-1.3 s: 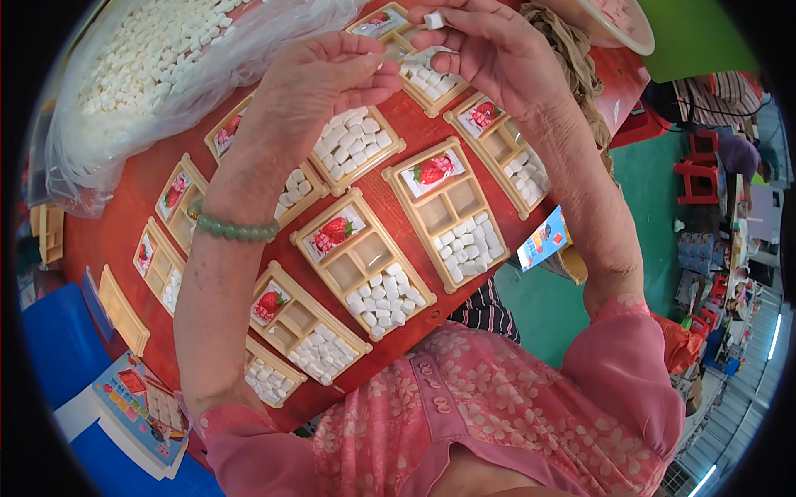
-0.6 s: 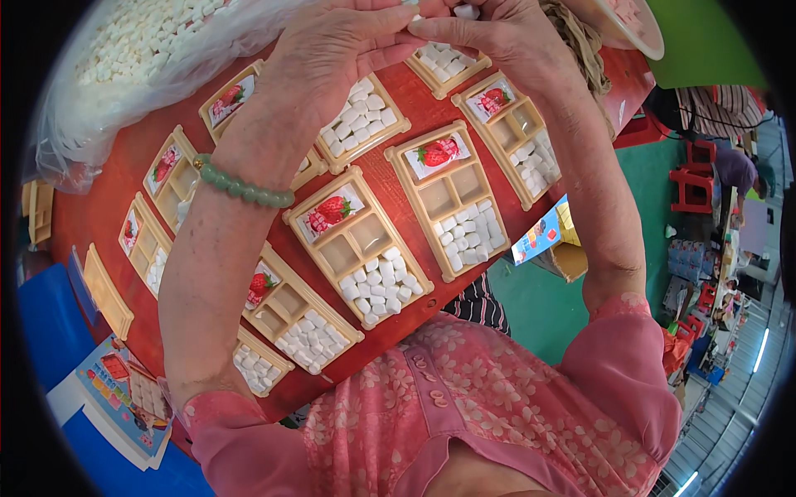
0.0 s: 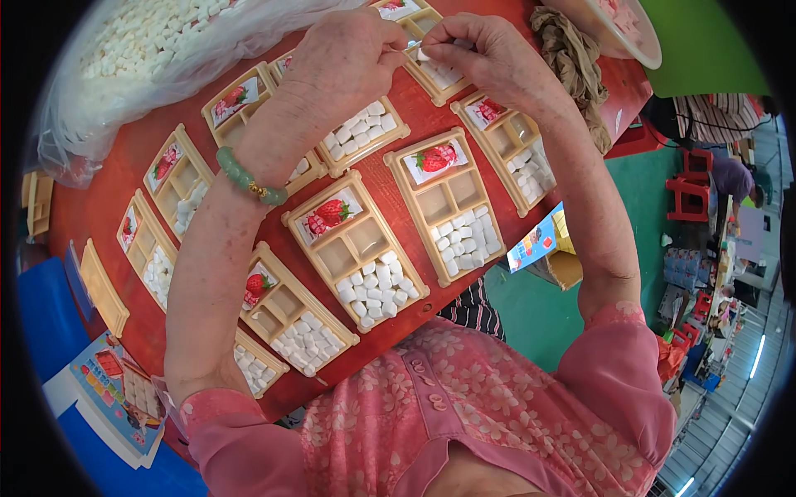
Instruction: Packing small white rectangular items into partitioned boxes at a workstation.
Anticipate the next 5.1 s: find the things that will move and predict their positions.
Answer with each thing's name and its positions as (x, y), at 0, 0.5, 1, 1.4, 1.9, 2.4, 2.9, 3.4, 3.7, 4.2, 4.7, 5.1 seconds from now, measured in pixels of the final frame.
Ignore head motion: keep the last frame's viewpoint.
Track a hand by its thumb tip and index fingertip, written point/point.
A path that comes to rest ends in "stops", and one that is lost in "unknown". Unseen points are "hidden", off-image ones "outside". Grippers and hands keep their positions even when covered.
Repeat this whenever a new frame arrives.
left hand: (394, 54)/(392, 41) (397, 52)/(395, 43) (395, 51)/(395, 43) (397, 49)/(397, 38) (453, 129)/(456, 48) (459, 135)/(451, 44) (465, 137)/(447, 42) (475, 135)/(458, 36) (470, 131)/(463, 44) (480, 107)/(460, 25) (58, 166)/(152, 51) (268, 385)/(265, 365)
right hand: (430, 50)/(426, 53) (427, 56)/(422, 44) (431, 63)/(423, 50) (446, 51)/(438, 44) (482, 50)/(471, 45) (486, 62)/(478, 51) (486, 94)/(464, 63) (498, 79)/(489, 57) (530, 72)/(520, 55) (600, 150)/(582, 145) (627, 134)/(599, 126) outside

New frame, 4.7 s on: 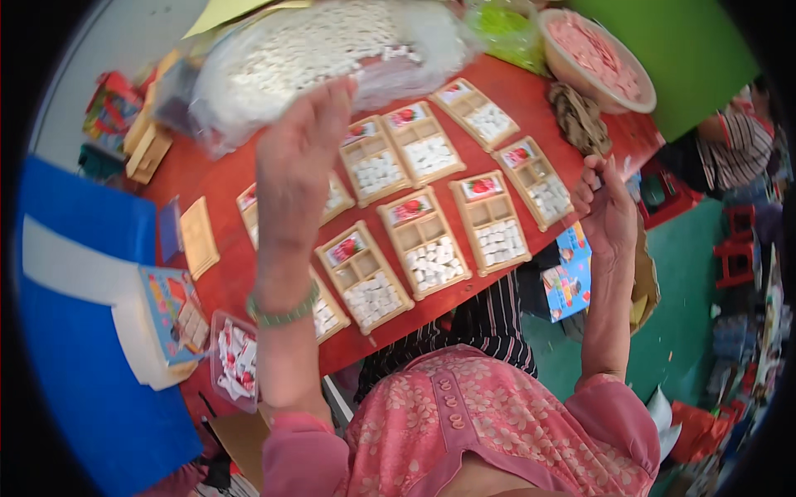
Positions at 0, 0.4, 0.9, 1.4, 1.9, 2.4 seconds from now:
left hand: (331, 96)/(349, 85) (330, 323)/(334, 309) (309, 365)/(310, 358) (226, 404)/(200, 399) (216, 413)/(201, 402) (222, 410)/(207, 400)
right hand: (611, 160)/(589, 158) (430, 72)/(418, 80) (380, 137)/(387, 137) (208, 233)/(215, 218) (176, 239)/(177, 196) (186, 244)/(176, 202)

